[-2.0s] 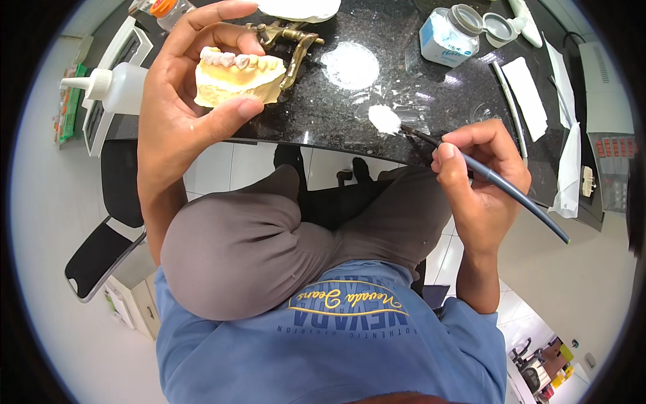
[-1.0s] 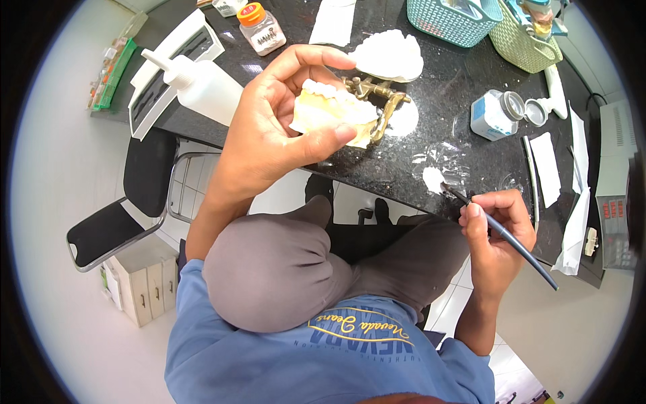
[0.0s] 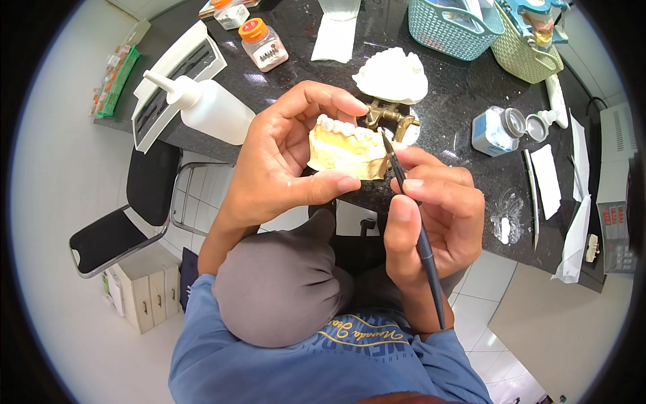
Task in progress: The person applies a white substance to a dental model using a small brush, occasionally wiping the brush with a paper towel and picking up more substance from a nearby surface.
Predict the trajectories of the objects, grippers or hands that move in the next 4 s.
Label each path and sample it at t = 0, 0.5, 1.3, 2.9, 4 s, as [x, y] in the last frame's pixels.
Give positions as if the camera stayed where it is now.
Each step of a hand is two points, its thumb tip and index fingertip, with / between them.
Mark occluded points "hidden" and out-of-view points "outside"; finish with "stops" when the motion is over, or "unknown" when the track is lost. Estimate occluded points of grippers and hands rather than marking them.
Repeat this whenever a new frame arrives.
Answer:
small dark brush: [419, 228] [419, 228] [420, 226] [418, 227] outside
left hand: [357, 191]/[353, 104] [365, 203]/[363, 116] [363, 203]/[361, 124] unknown
right hand: [385, 195]/[415, 179] [386, 193]/[412, 184] [387, 192]/[413, 183] [378, 192]/[406, 180] outside

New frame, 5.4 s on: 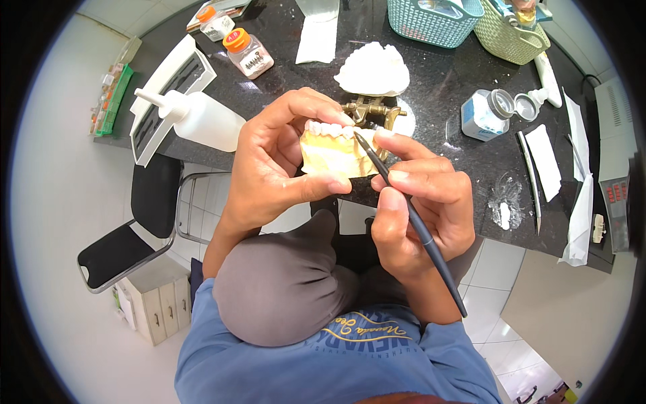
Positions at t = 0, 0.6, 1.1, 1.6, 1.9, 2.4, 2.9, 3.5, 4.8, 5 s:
small dark brush: [415, 220] [415, 218] [411, 219] [423, 215] [422, 216] [417, 215] [410, 221] [586, 213] [421, 224] [415, 221]
folded white paper towel: [544, 161] [544, 161] [544, 161] [544, 161] [544, 161] [544, 161] [544, 161] [544, 161] [374, 145] [366, 144]
right hand: [382, 186]/[399, 174] [381, 182]/[398, 170] [377, 187]/[391, 174] [385, 184]/[404, 170] [386, 183]/[400, 171] [381, 186]/[397, 170] [375, 190]/[390, 177] [587, 171]/[584, 159] [374, 164]/[399, 127] [372, 165]/[389, 130]

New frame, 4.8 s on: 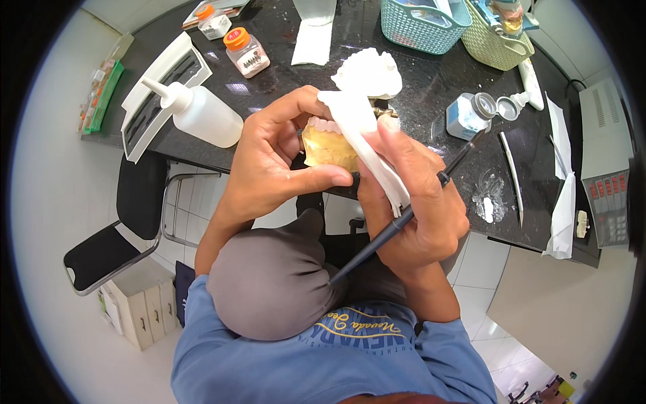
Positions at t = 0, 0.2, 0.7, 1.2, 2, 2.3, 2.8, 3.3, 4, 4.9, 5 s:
dental model on brass articulator: [331, 141] [329, 142] [328, 142] [341, 142] [347, 146] [349, 145] [349, 142] [366, 136] [359, 132] [388, 148] [389, 150]
small dark brush: [412, 211] [407, 209] [407, 202] [434, 209] [567, 221] [583, 222] [528, 149] [434, 88] [440, 69] [550, 150] [550, 161]
folded white paper towel: [365, 141] [358, 141] [355, 139] [389, 134] [559, 148] [545, 171] [545, 171] [545, 171] [545, 171] hidden hidden
left hand: [350, 182]/[341, 118] [352, 180]/[339, 119] [352, 180]/[338, 120] [354, 187]/[350, 125] [364, 191]/[349, 81] [359, 207]/[329, 72] [269, 160]/[264, 157] [360, 190]/[314, 91] [355, 172]/[332, 127] [385, 209]/[352, 131] [386, 210]/[353, 131]
right hand: [367, 158]/[392, 122] [365, 159]/[383, 125] [362, 158]/[375, 121] [396, 147]/[421, 109] [577, 156]/[585, 146] [595, 170]/[608, 164] [482, 66]/[474, 49] [395, 65]/[410, 53] [396, 59]/[400, 41] [479, 94]/[464, 43] [480, 101]/[467, 45]

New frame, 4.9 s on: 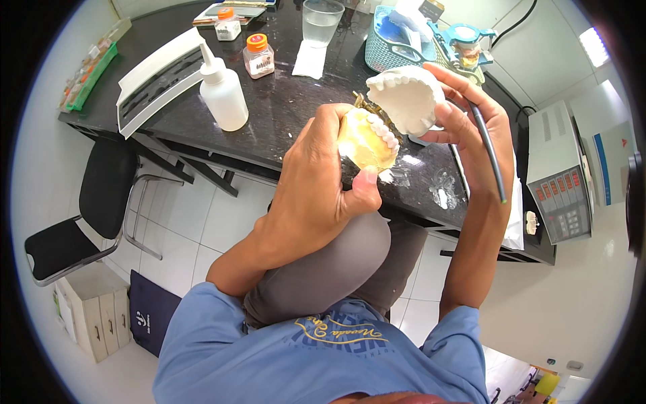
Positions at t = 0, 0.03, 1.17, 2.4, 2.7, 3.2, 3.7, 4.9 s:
dental model on brass articulator: [376, 131] [377, 132] [399, 146] [398, 150] [397, 149] [402, 156] [402, 158] [393, 144]
small dark brush: [483, 131] [484, 137] [477, 194] [476, 198] [481, 202] [485, 193] [482, 190] [472, 184]
left hand: [374, 170]/[352, 118] [374, 172]/[353, 119] [400, 193]/[370, 128] [407, 208]/[366, 128] [401, 194]/[369, 128] [380, 164]/[390, 142] [382, 159]/[387, 145] [399, 200]/[371, 114]
right hand: [436, 98]/[429, 70] [436, 101]/[431, 71] [422, 175]/[453, 111] [415, 187]/[449, 120] [426, 184]/[456, 113] [443, 167]/[441, 109] [430, 176]/[439, 107] [418, 170]/[435, 87]

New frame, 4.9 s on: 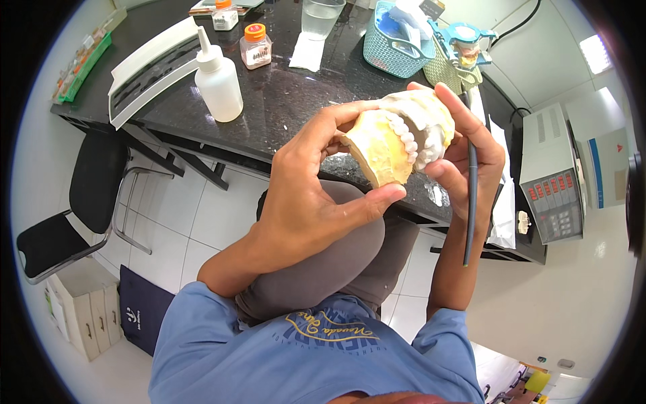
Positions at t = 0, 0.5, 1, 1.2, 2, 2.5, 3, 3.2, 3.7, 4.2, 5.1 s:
dental model on brass articulator: [394, 139] [365, 130] [311, 80] [298, 78] [303, 77] [303, 80] [296, 75] [301, 76] [319, 83] [336, 120] [322, 115]
small dark brush: [472, 182] [484, 163] [469, 171] [443, 163] outside outside [359, 48] [360, 63] [468, 148] [454, 201] [444, 198]
left hand: [399, 196]/[372, 107] [377, 181]/[351, 89] [295, 93]/[309, 58] [315, 86]/[314, 62] [293, 75]/[315, 67] [292, 82]/[319, 80] [278, 73]/[313, 76] [281, 75]/[314, 77] [303, 80]/[332, 89] [320, 96]/[340, 124] [331, 97]/[317, 109]
right hand: [419, 166]/[438, 84] [454, 133]/[447, 72] [445, 112]/[450, 82] [407, 120]/[441, 85] outside outside [330, 44]/[336, 48] [332, 58]/[338, 62] [448, 128]/[452, 106] [438, 186]/[438, 181] [427, 189]/[430, 184]

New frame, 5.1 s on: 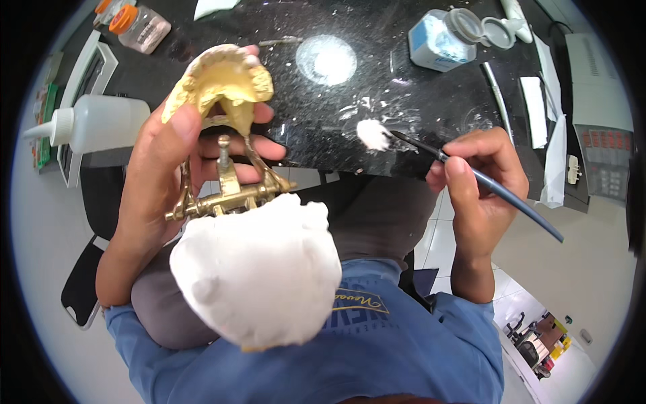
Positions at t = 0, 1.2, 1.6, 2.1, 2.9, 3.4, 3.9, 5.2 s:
dental model on brass articulator: [225, 89] [148, 72] [192, 87] [344, 154] [264, 67] [282, 63] [281, 81] [269, 83]
small dark brush: [480, 178] [543, 183] [605, 135] [595, 157] [580, 184] [497, 199] [473, 176] [416, 164]
left hand: [183, 84]/[238, 68] [226, 77]/[187, 14] [265, 228]/outside [302, 269]/[164, 42] [288, 133]/[221, 22] [291, 102]/[241, 30] [290, 121]/[238, 46] [298, 140]/[247, 61]
right hand: [451, 160]/[457, 150] [482, 189]/[517, 96] outside unknown

